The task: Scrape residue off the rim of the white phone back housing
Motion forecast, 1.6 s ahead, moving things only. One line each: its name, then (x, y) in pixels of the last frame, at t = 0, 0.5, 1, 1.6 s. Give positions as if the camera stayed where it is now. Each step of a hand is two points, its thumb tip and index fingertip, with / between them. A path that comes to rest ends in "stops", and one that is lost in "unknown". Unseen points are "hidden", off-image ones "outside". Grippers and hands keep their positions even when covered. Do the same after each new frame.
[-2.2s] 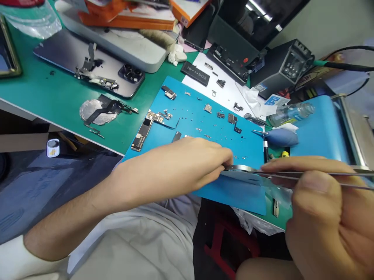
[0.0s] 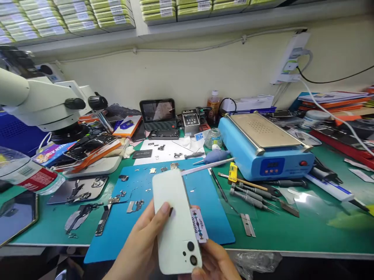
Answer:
white phone back housing: (176, 222) (163, 235) (167, 240) (176, 224)
Dorco double-edge razor blade: (199, 225) (178, 260) (179, 268) hidden
long thin metal pry strip: (207, 166) (226, 225) (223, 243) (223, 248)
left hand: (176, 197)/(175, 192) (173, 205)/(173, 196) (182, 213)/(172, 195) (186, 237)/(184, 193)

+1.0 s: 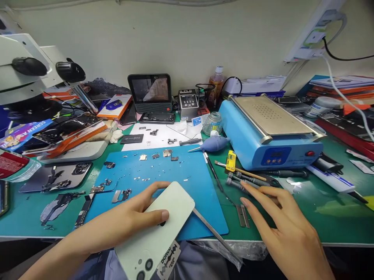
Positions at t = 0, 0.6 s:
white phone back housing: (157, 232) (167, 215)
left hand: (174, 206)/(165, 183) (178, 228)/(177, 182)
right hand: (248, 200)/(242, 183) (236, 190)/(236, 181)

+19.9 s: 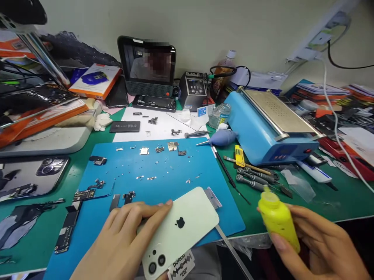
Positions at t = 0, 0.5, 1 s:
long thin metal pry strip: (235, 254) (234, 254) (228, 243)
yellow squeeze bottle: hidden (260, 247) (253, 252)
left hand: (169, 255)/(169, 203) (168, 255)/(170, 203) (160, 255)/(168, 205)

